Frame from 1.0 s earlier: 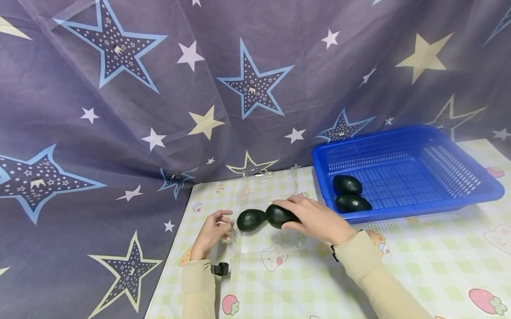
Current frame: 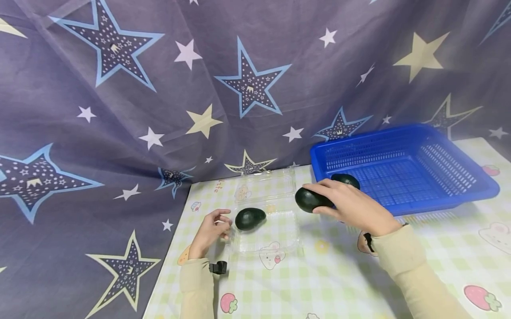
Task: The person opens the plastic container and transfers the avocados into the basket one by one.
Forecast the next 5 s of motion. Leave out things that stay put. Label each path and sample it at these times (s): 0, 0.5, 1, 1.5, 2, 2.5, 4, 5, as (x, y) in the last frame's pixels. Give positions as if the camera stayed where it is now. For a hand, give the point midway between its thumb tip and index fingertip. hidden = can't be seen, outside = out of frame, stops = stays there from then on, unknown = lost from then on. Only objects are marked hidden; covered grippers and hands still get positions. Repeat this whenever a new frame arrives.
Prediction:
dark green avocado: (313, 199) (328, 193) (345, 191) (363, 192) (370, 190) (376, 191) (393, 188) (393, 188)
right hand: (301, 199) (316, 192) (332, 189) (349, 188) (357, 187) (361, 186) (333, 185) (298, 192)

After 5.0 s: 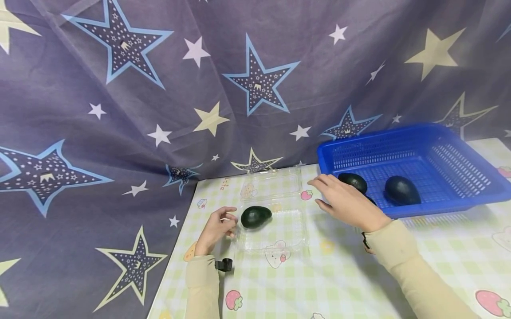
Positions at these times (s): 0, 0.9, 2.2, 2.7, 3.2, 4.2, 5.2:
right hand: (305, 191) (274, 205) (251, 213) (248, 216) (247, 220) (247, 224) (254, 215)

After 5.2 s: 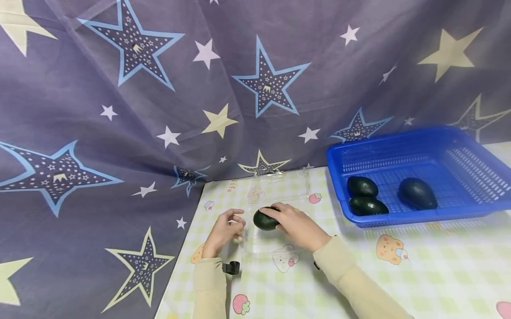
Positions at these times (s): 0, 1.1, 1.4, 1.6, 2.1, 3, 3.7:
dark green avocado: (268, 219) (308, 197) (324, 193) (331, 190) (351, 187) (385, 187) (391, 191)
right hand: (262, 218) (302, 197) (317, 192) (325, 190) (345, 186) (379, 185) (384, 188)

